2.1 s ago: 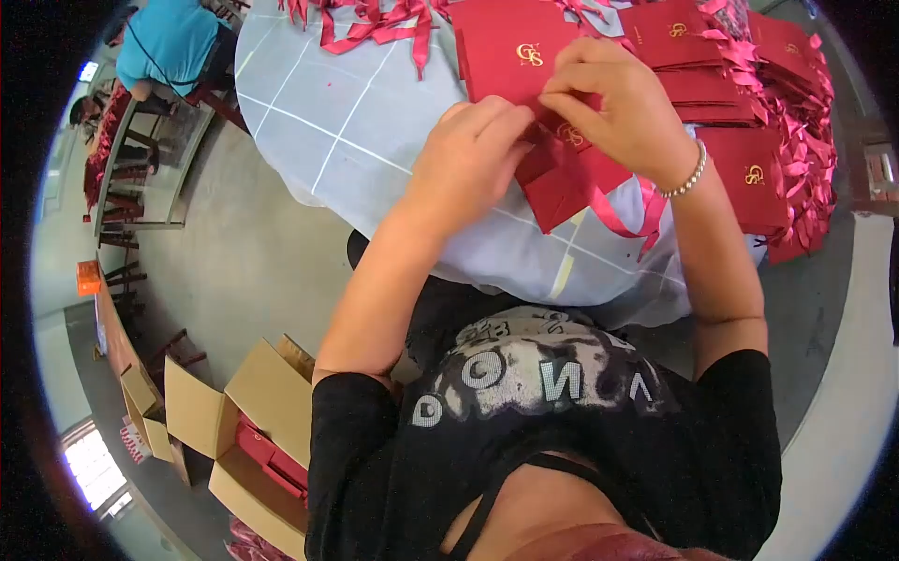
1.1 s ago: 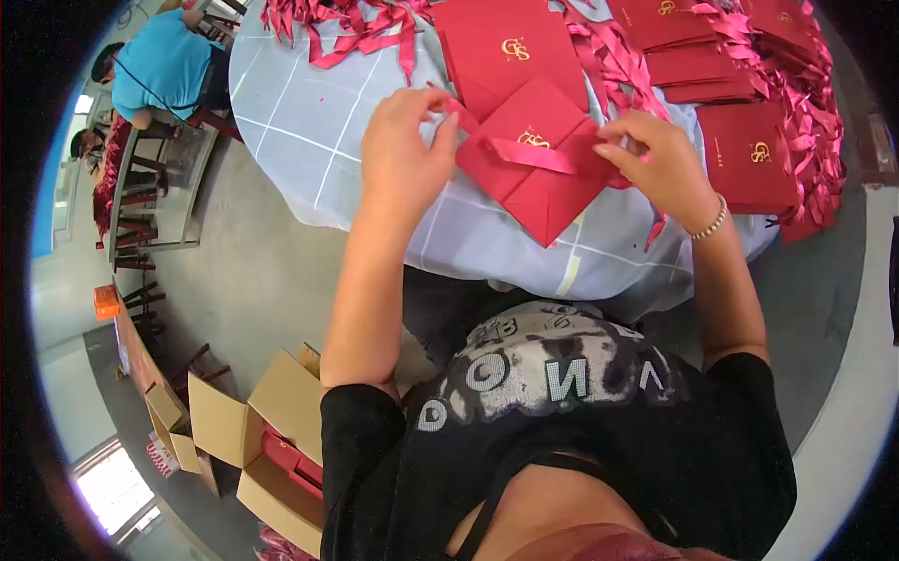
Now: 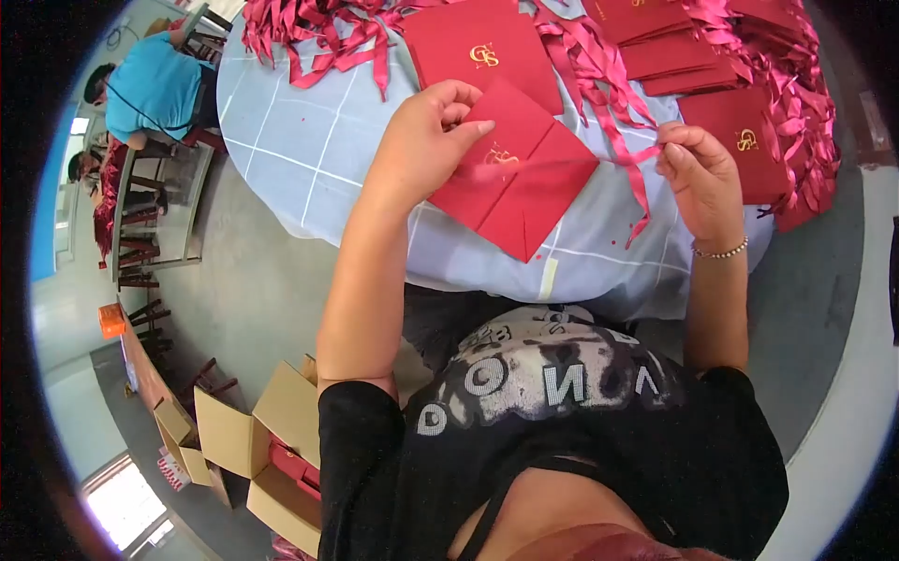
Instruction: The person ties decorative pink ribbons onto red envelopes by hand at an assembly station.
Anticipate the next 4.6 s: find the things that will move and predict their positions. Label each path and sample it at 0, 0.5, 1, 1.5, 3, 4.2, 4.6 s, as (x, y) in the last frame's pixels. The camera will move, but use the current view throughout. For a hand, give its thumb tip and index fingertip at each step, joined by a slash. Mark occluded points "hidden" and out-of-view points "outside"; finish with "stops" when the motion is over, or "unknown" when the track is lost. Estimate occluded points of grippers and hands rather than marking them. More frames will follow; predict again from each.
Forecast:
red paper gift bag with gold logo: (511, 168) (521, 187) (522, 190) (527, 192) (535, 213) (576, 193) (585, 202)
pink satin ribbon: (541, 165) (519, 236) (545, 239) (536, 220) (547, 228) (468, 122) (480, 121)
left hand: (484, 126)/(475, 106) (501, 142)/(497, 111) (511, 146)/(507, 114) (515, 142)/(514, 111) (522, 159)/(527, 135) (547, 199)/(565, 168) (552, 209)/(575, 184)
right hand: (671, 148)/(664, 134) (557, 146)/(551, 110) (552, 151)/(541, 129) (542, 135)/(544, 127) (541, 155)/(540, 146) (569, 152)/(552, 144) (585, 172)/(567, 171)

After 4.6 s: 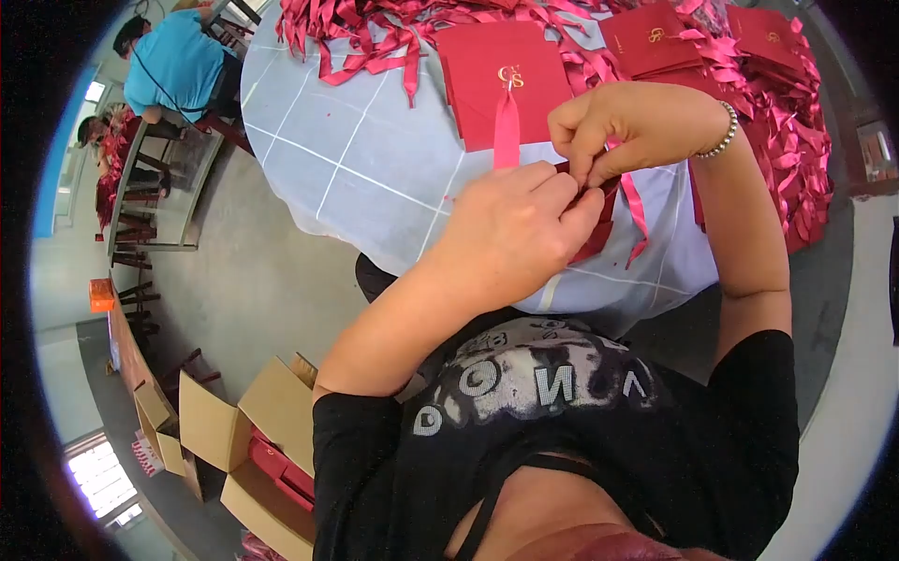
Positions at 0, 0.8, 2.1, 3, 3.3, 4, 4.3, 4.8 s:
red paper gift bag with gold logo: (593, 219) (541, 231) (573, 250) (556, 250) (554, 230) (510, 200) (509, 200) (513, 208)
pink satin ribbon: (507, 135) (541, 206) (562, 197) (566, 171) (569, 140) (521, 127) (525, 127) (534, 126)
pink satin ribbon: (631, 196) (631, 196) (631, 196) (631, 196) (631, 196) (631, 196) (613, 175) (569, 181)
left hand: (568, 218)/(591, 197) (535, 189)/(547, 170) (557, 237)/(545, 236) (544, 242)/(550, 156) (550, 238)/(547, 151) (421, 114)/(410, 103) (478, 171)/(463, 141) (482, 187)/(473, 141)
right hand: (599, 188)/(584, 186) (548, 84)/(541, 101) (507, 141)/(500, 171) (549, 89)/(547, 112) (607, 78)/(576, 73) (650, 249)/(630, 231) (639, 245)/(635, 234) (556, 204)/(553, 184)

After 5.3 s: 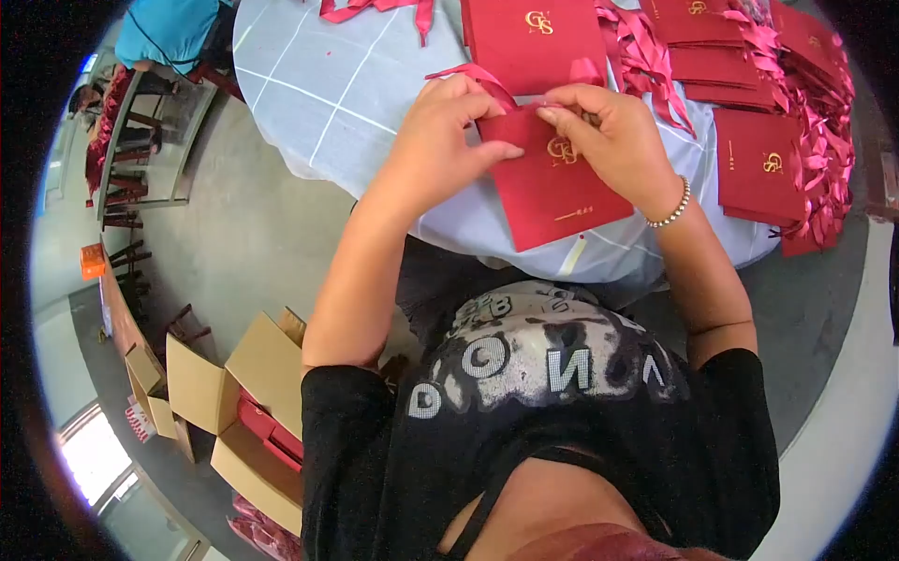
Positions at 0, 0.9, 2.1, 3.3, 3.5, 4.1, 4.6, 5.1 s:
pink satin ribbon: (579, 73) (579, 75) (573, 74) (468, 85) (475, 95) (473, 92) (533, 80) (553, 73)
pink satin ribbon: (590, 112) (615, 109) (622, 114) (565, 136) (562, 159) (568, 162) (568, 139) (617, 142)
left hand: (502, 151)/(491, 120) (511, 141)/(501, 121) (505, 144)/(501, 127) (506, 149)/(515, 132) (506, 160)/(520, 146) (509, 157)/(509, 141) (477, 137)/(463, 118) (561, 115)/(538, 98)
right hand: (545, 116)/(540, 104) (539, 140)/(547, 144) (533, 137)/(539, 142) (539, 137)/(548, 129) (545, 130)/(558, 127) (523, 120)/(532, 119) (573, 61)/(568, 57) (647, 114)/(671, 130)

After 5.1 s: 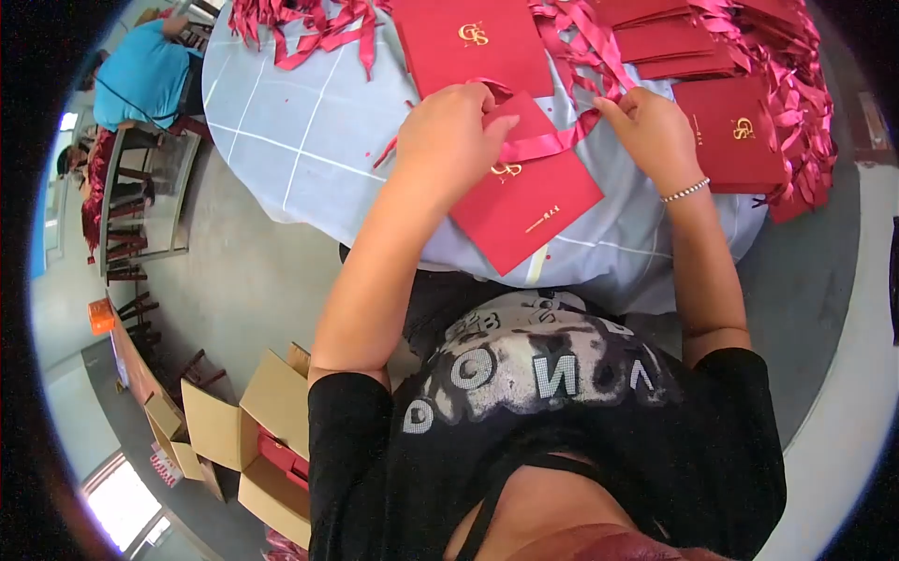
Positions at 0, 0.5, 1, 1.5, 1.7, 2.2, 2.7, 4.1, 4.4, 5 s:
red paper gift bag with gold logo: (520, 185) (516, 191) (517, 202) (521, 203) (525, 205) (520, 205) (530, 208) (507, 211) (520, 211) (535, 209)
pink satin ribbon: (489, 84) (483, 92) (476, 96) (476, 100) (475, 98) (469, 105) (478, 110) (480, 106) (470, 118) (427, 173)
pink satin ribbon: (548, 143) (543, 166) (528, 209) (535, 214) (538, 218) (537, 221) (541, 219) (520, 152) (547, 176) (548, 157)
left hand: (504, 124)/(479, 112) (490, 141)/(480, 121) (497, 156)/(495, 127) (502, 151)/(500, 123) (503, 151)/(507, 127) (496, 153)/(488, 132) (509, 163)/(511, 151) (476, 143)/(484, 132) (497, 166)/(507, 142) (544, 214)/(550, 188)
right hand: (597, 104)/(627, 115) (605, 111)/(595, 111) (517, 151)/(520, 152) (527, 148)/(532, 153) (528, 148)/(532, 149) (526, 153)/(537, 150) (515, 131)/(531, 121) (545, 140)/(527, 137) (557, 99)/(558, 108) (438, 163)/(453, 156)

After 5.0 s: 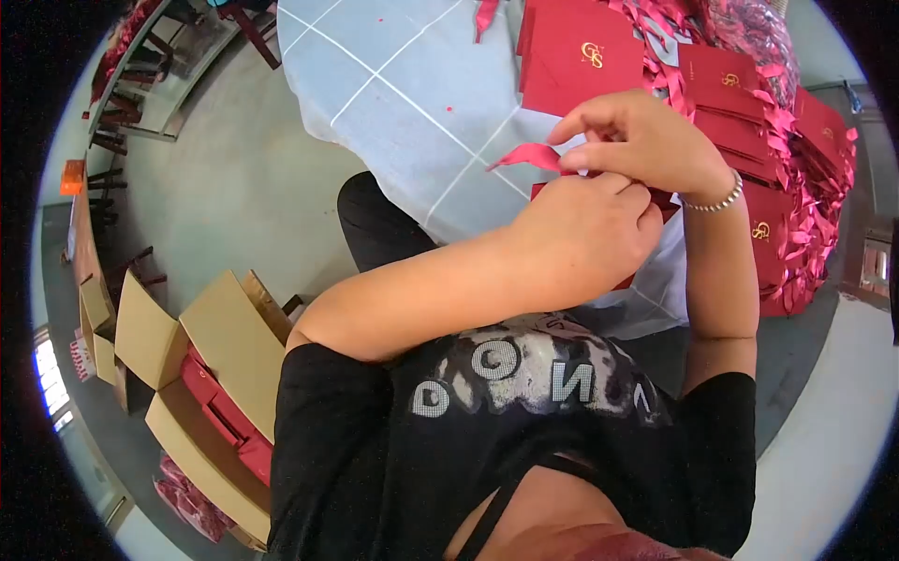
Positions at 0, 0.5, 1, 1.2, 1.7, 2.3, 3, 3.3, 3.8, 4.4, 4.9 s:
red paper gift bag with gold logo: (618, 231) (611, 226) (618, 254) (591, 254) (584, 276) (651, 201) (768, 247) (750, 232) (747, 232) (755, 229) (754, 226)
red paper gift bag with gold logo: (584, 62) (584, 62) (584, 62) (584, 62) (584, 62) (584, 62) (584, 62) (584, 62) (584, 62) (584, 62) (598, 76)
pink satin ribbon: (534, 156) (616, 132) (565, 155) (551, 178) (529, 176) (653, 123) hidden hidden hidden hidden hidden
pink satin ribbon: (635, 193) (639, 181) (605, 192) (581, 219) (635, 192) (709, 89) (781, 209) (791, 236) hidden hidden hidden
left hand: (620, 238)/(635, 219) (620, 184)/(632, 175) (607, 267)/(635, 242) (603, 297)/(623, 278) (608, 246)/(621, 219) (635, 128)/(663, 84) (695, 195)/(726, 181) (663, 178)/(682, 166) (649, 161)/(659, 149) (591, 78)/(595, 20) (597, 81)/(608, 28)
right hand: (558, 153)/(560, 152) (589, 83)/(593, 98) (625, 175)/(628, 190) (588, 229)/(612, 232) (626, 115)/(615, 110) (710, 186)/(695, 190) (781, 275)/(783, 270) (756, 253)/(801, 288) (757, 250)/(803, 280) (753, 250)/(804, 295) (710, 224)/(726, 210)

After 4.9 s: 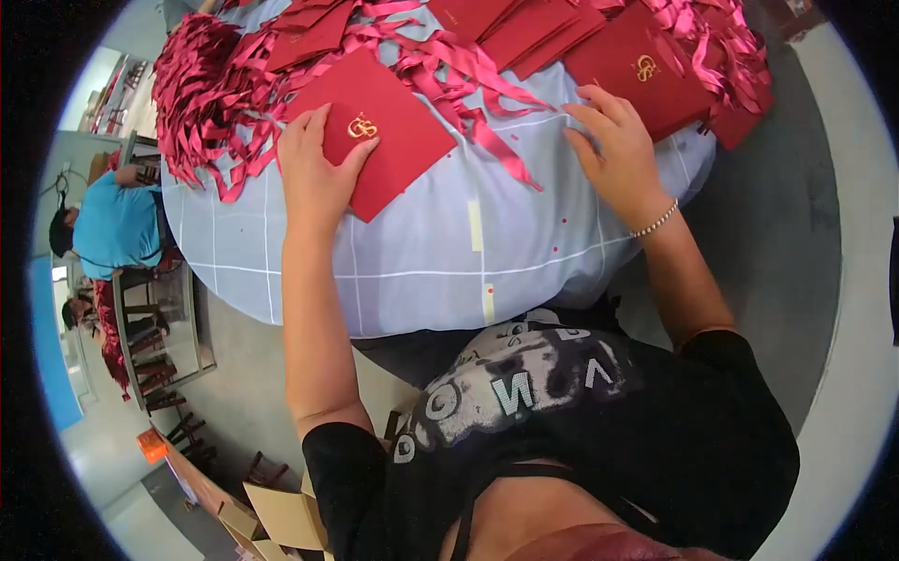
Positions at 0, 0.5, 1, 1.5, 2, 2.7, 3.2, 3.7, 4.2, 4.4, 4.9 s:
red paper gift bag with gold logo: (368, 133) (423, 207) (441, 216) (446, 215) (448, 211) (436, 209) (442, 212) (453, 205) (445, 223) (439, 223) (453, 223)
pink satin ribbon: (497, 84) (489, 79) (407, 88) (415, 89) (391, 82) (451, 121) (451, 126) (500, 157) (441, 222) (451, 230) (482, 220)
left hand: (366, 142)/(326, 104) (392, 206)/(356, 174) (411, 209)/(380, 174) (418, 225)/(385, 185) (412, 219)/(388, 187) (387, 221)/(367, 197) (396, 215)/(377, 188) (398, 214)/(390, 185) (384, 227)/(379, 199) (384, 236)/(385, 213) (394, 249)/(407, 227)
right hand: (573, 133)/(572, 106) (541, 106)/(534, 96) (387, 180)/(377, 176) (400, 157)/(403, 153) (409, 129)/(396, 126) (405, 189)/(395, 181) (404, 195)/(405, 190) (407, 205)/(408, 199) (395, 205)/(397, 201) (389, 193)/(389, 184) (395, 211)/(410, 190)

